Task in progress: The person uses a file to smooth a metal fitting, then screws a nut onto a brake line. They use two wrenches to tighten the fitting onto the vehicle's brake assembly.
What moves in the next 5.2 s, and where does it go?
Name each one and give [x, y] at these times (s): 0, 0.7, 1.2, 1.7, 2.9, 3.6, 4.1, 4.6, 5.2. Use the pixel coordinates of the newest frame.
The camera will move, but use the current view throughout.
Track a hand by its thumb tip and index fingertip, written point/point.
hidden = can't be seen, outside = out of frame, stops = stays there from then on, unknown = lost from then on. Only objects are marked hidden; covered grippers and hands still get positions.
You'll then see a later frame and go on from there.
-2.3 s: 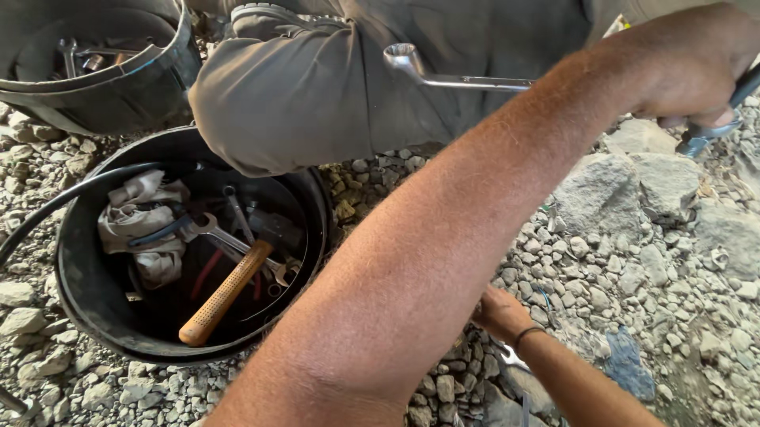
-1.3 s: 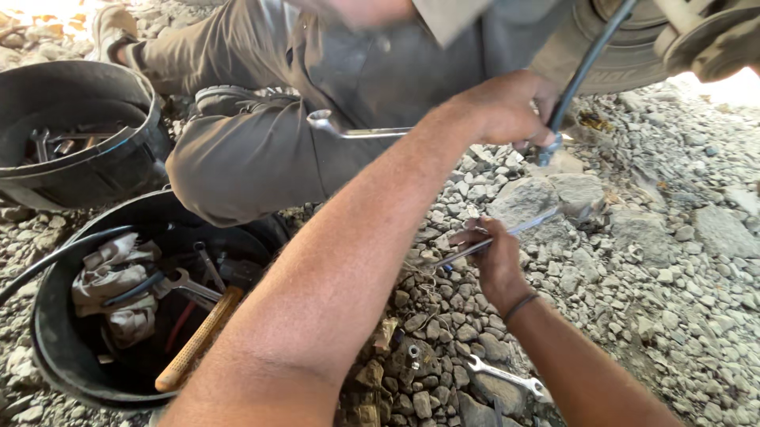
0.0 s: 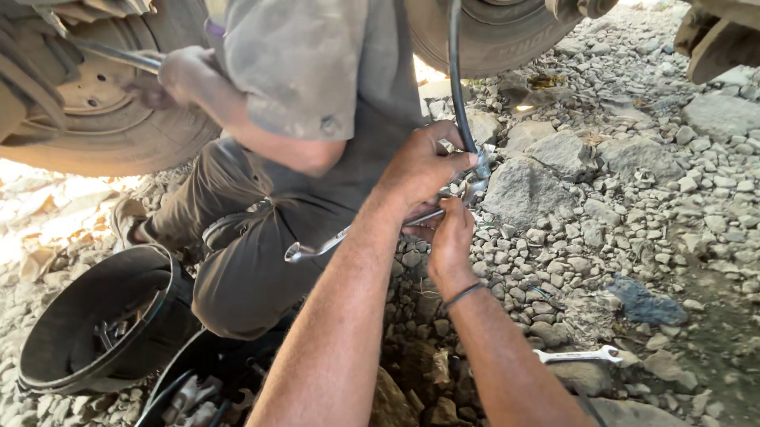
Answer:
silver offset ring wrench: [368, 219] [385, 221] [389, 219] [388, 220] [395, 218] [409, 185] [406, 180] [398, 184] [406, 190]
silver offset ring wrench: [427, 215] [448, 206] [448, 207] [448, 208] [448, 221] [442, 235] [444, 235] [448, 231] [461, 234]
black brake line with metal fitting: [456, 77] [465, 81] [468, 83] [468, 86] [459, 82] [465, 81] [470, 74] [474, 81] [479, 82]
left hand: [476, 159]/[464, 154] [488, 158]/[478, 157] [488, 163]/[477, 160] [489, 162]/[477, 161] [489, 154]/[456, 170] [482, 147]/[465, 158] [489, 142]/[471, 143] [490, 144]/[488, 134] [496, 141]/[493, 134]
right hand: [448, 199]/[429, 199] [467, 185]/[449, 184] [470, 186]/[449, 183] [471, 185]/[450, 180] [485, 179]/[446, 187] [493, 175]/[464, 205] [494, 175]/[463, 207] [526, 155]/[494, 166] [537, 147]/[509, 150]

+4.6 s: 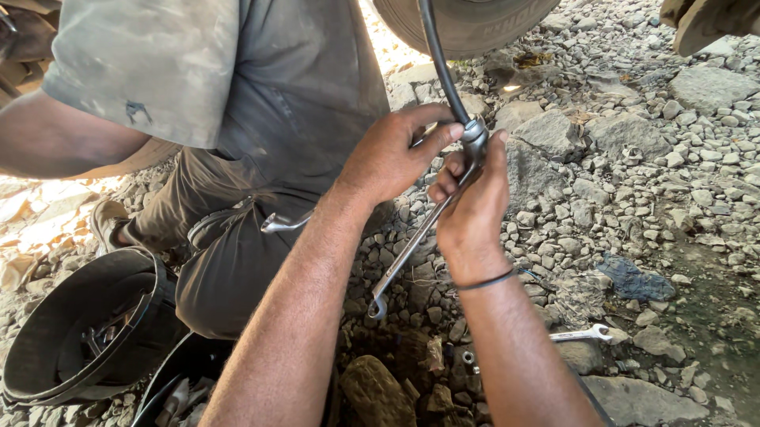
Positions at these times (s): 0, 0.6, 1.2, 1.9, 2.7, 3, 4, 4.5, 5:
silver offset ring wrench: [368, 180] [377, 186] [364, 196] [374, 213] [381, 215] [381, 215] [439, 172] [425, 173] [427, 159]
silver offset ring wrench: [425, 225] [438, 227] [443, 224] [443, 225] [445, 215] [445, 215] [462, 191] [455, 194] [467, 181]
black brake line with metal fitting: [439, 64] [444, 65] [441, 64] [440, 57] [446, 63] [447, 65] [467, 45] [463, 45] [460, 37]
left hand: [461, 132]/[459, 120] [465, 128]/[463, 120] [455, 123]/[451, 120] [468, 149]/[454, 137] [468, 161]/[453, 150] [467, 154]/[453, 146] [453, 182]/[437, 194] [437, 174]/[418, 199] [433, 150]/[421, 198]
right hand: [501, 140]/[468, 154] [511, 131]/[482, 136] [512, 133]/[486, 143] [514, 140]/[480, 141] [518, 138]/[480, 136] [518, 137]/[483, 134] [472, 193]/[433, 194] [474, 185]/[434, 196] [485, 173]/[452, 201]

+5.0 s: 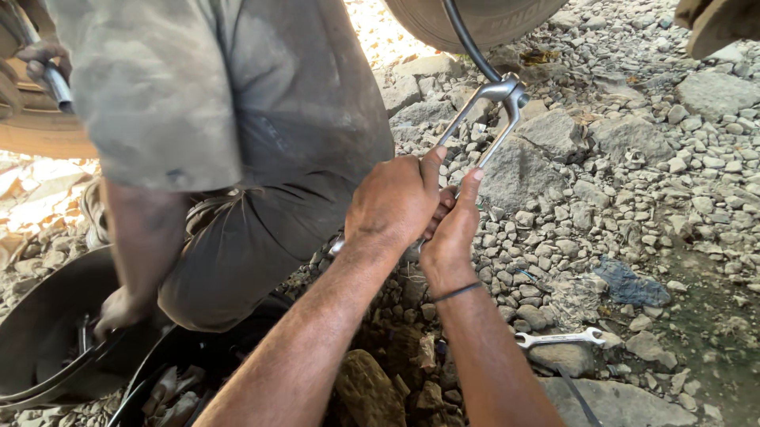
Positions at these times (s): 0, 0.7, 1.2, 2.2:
silver offset ring wrench: [430, 158] [443, 156] [427, 182] [423, 213]
silver offset ring wrench: [467, 181] [484, 191] [471, 225] [465, 192]
black brake line with metal fitting: [465, 39] [516, 53] [489, 77] [468, 77]
left hand: [437, 148]/[422, 196] [446, 162]/[423, 186] [460, 153]/[446, 190] [444, 147]/[456, 172]
right hand: [484, 174]/[451, 201] [513, 174]/[469, 199] [561, 153]/[509, 170] [521, 142]/[481, 157]

